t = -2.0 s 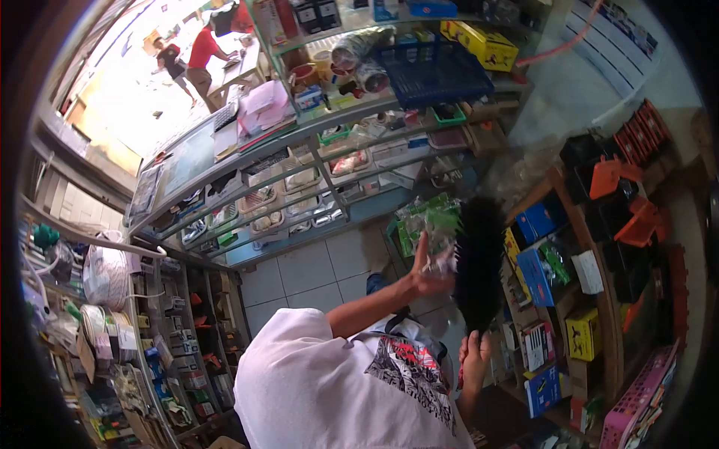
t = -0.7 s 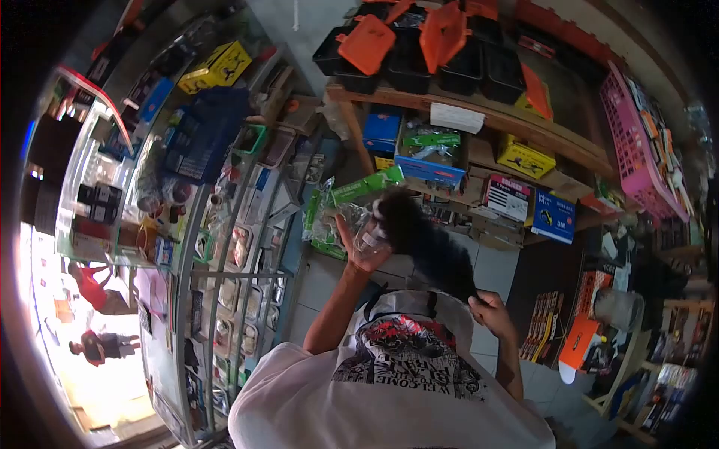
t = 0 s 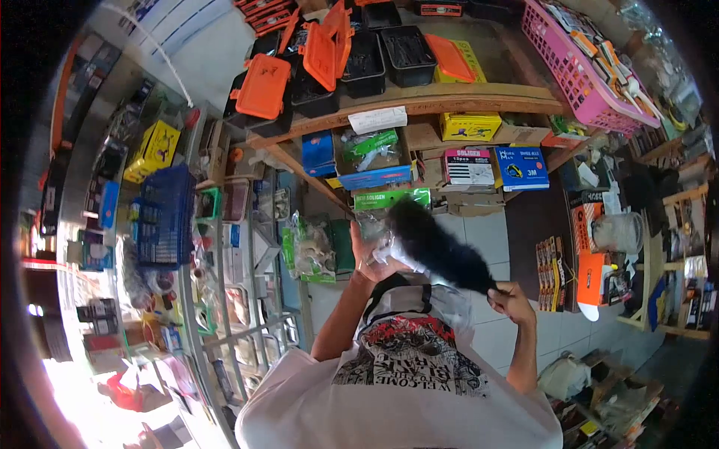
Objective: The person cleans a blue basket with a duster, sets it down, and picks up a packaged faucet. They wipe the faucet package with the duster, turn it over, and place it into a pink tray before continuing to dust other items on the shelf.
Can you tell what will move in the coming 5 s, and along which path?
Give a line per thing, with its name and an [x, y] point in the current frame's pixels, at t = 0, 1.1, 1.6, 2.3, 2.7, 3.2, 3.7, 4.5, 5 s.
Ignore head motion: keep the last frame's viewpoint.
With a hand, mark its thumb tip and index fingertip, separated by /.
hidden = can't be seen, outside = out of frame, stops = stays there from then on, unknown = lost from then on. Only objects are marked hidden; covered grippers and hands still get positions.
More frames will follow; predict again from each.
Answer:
black feather duster with red handle: [443, 251] [418, 239] [414, 232] [440, 240] [417, 234] [420, 235] [417, 233] [387, 276] [414, 259]
white faucet in green-topped bag: [384, 227] [385, 205] [378, 203] [388, 238] [380, 250] [361, 237] [368, 243] [380, 224] [359, 225]
left hand: [350, 223]/[404, 214] [369, 191]/[403, 192] [363, 195]/[401, 200] [370, 218]/[400, 229] [374, 252]/[385, 229] [350, 246]/[378, 227] [361, 230]/[379, 233] [373, 250]/[387, 230] [337, 205]/[360, 216]
right hand: [488, 293]/[492, 302] [446, 301]/[441, 294] [435, 294]/[429, 294] [449, 303]/[450, 315] [445, 290]/[445, 302] [450, 291]/[451, 301] [449, 298]/[443, 290] [444, 302]/[439, 297] [460, 302]/[460, 310]

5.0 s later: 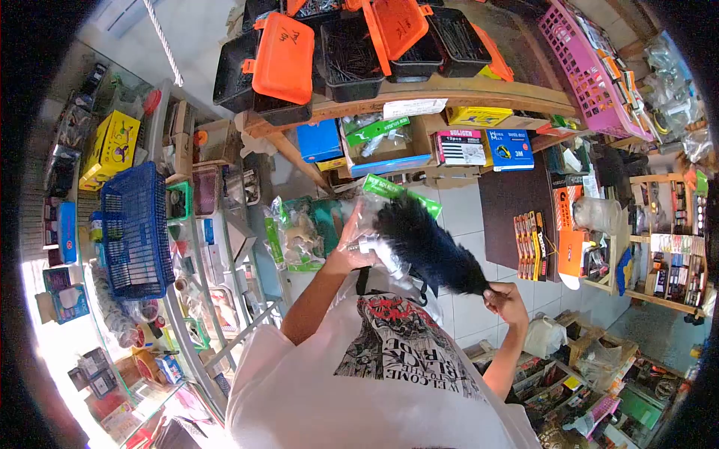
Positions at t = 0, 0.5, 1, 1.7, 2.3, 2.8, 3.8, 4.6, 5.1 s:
black feather duster with red handle: [435, 251] [430, 257] [413, 261] [391, 270] [392, 249] [381, 258] [408, 244] [402, 266] [480, 190]
white faucet in green-topped bag: [388, 224] [379, 220] [352, 208] [353, 209] [347, 214] [353, 203] [358, 226] [357, 210] [365, 217]
left hand: [358, 202]/[389, 215] [346, 201]/[387, 204] [322, 206]/[371, 193] [319, 215]/[364, 194] [325, 216]/[364, 197] [337, 220]/[367, 202] [335, 218]/[367, 210] [327, 215]/[371, 199] [331, 210]/[376, 199]
right hand: [484, 291]/[485, 298] [481, 294]/[484, 304] [464, 296]/[465, 305] [446, 296]/[444, 300] [441, 293]/[440, 299] [436, 293]/[438, 301] [451, 280]/[451, 289] [453, 295]/[456, 302] [511, 256]/[514, 259]

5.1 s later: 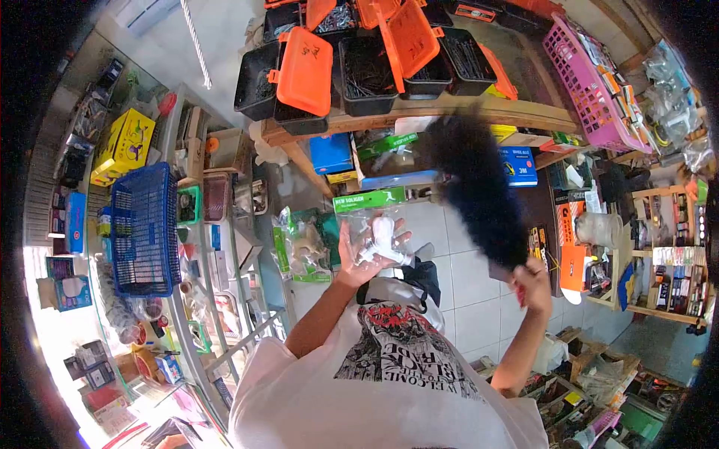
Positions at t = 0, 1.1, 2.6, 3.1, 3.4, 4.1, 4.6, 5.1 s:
black feather duster with red handle: [485, 202] [542, 79] stops
white faucet in green-topped bag: [374, 228] [372, 235] [446, 213] [412, 195] [397, 168] [394, 146] stops
open blue cardboard box: [394, 161] [394, 161] [395, 168] [407, 202] [405, 196] [410, 172] [399, 154] [399, 156]
left hand: [342, 220]/[385, 211] [340, 227]/[382, 218] [394, 196]/[385, 191] [404, 250]/[394, 245] [403, 251]/[394, 246] [405, 206]/[393, 203] [400, 184]/[386, 167] [341, 262]/[334, 254]
right hand: [514, 267]/[517, 270] [554, 130]/[561, 124] [474, 237]/[468, 231] [453, 211]/[444, 207] [427, 161]/[421, 162] [486, 221]/[473, 206] [476, 266]/[467, 259] [460, 282]/[453, 281]

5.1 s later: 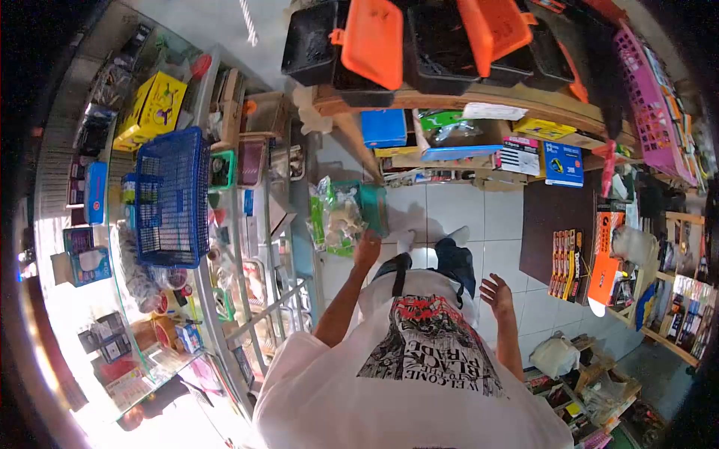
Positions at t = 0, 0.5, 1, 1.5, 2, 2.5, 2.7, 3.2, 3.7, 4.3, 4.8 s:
black feather duster with red handle: [609, 90] [609, 90] [609, 90] [609, 90] [609, 90] [609, 90] [609, 90] [609, 90] [583, 164] [437, 270] [468, 247]
cream faucet in green-topped bag: [336, 218] [336, 218] [334, 215] [411, 232] [457, 238] [437, 232] [433, 227] [435, 233] [424, 222] [449, 196] [420, 196]
left hand: [379, 239]/[373, 230] [324, 232]/[312, 233] [338, 224]/[333, 224] [396, 236]/[390, 235] [421, 238]/[425, 230] [404, 217]/[445, 216] [394, 212]/[441, 210] [394, 219]/[444, 218] [385, 211]/[431, 208] [408, 189]/[442, 191] [397, 191]/[429, 192]
right hand: [498, 277]/[490, 274] [492, 274]/[485, 273] [482, 274]/[475, 270] [472, 257]/[462, 253] [494, 242]/[477, 233] [479, 254]/[465, 245] [556, 229]/[544, 217] [630, 156]/[611, 150] [572, 241]/[556, 242] [480, 317]/[477, 309] [492, 313]/[487, 307]

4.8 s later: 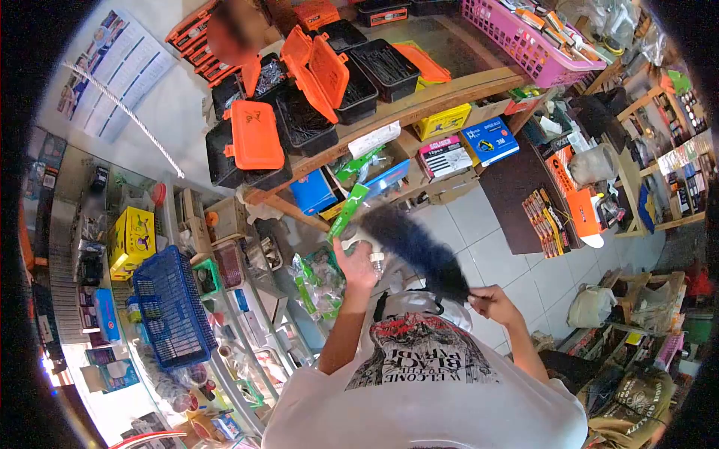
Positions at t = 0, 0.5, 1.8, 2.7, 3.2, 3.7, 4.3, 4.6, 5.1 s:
black feather duster with red handle: [421, 256] [425, 255] [438, 262] [441, 249] [437, 251] [425, 252] [418, 250] [421, 242] [416, 249]
cream faucet in green-topped bag: [359, 233] [357, 232] [372, 236] [370, 235] [363, 233] [367, 237] [371, 245] stops
left hand: [339, 238]/[364, 227] [333, 239]/[364, 222] [345, 241]/[376, 230] [340, 244]/[371, 230] [347, 244]/[361, 231] [344, 245]/[366, 252] [355, 248]/[381, 244] [352, 249]/[375, 252] [344, 249]/[374, 236]
right hand: [471, 299]/[464, 297] [471, 301]/[466, 299] [482, 304]/[479, 302] [482, 297]/[485, 303] [483, 293]/[487, 300] [475, 290]/[473, 293] [462, 287]/[467, 296] [460, 289]/[462, 298] [459, 293]/[463, 301]

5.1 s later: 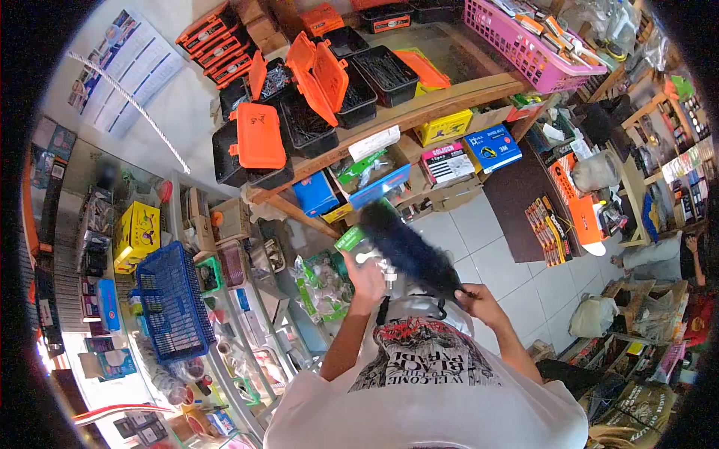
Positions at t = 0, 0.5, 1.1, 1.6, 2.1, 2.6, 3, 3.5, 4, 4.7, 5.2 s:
black feather duster with red handle: [415, 253] [418, 252] [402, 278] [404, 274] [411, 279] [420, 270] [420, 280] [435, 267] [440, 253] [448, 251] [440, 261]
cream faucet in green-topped bag: [371, 247] [375, 248] [388, 233] [373, 233] [364, 236] [361, 239] [362, 238] [364, 241] [369, 243] [375, 245] [382, 244]
left hand: [343, 249]/[373, 238] [344, 249]/[374, 233] [345, 248]/[374, 233] [330, 254]/[363, 234] [325, 253]/[364, 235] [326, 253]/[367, 233] [328, 254]/[368, 234] [330, 255]/[367, 237] [331, 254]/[364, 240] [338, 253]/[378, 245] [353, 248]/[387, 253]
right hand: [456, 297]/[460, 305] [456, 299]/[458, 307] [453, 304]/[459, 313] [456, 300]/[463, 310] [466, 297]/[477, 306] [472, 302]/[481, 309] [475, 302]/[487, 310] [484, 298]/[494, 306] [487, 294]/[497, 302] [492, 289]/[500, 298] [485, 294]/[497, 302]

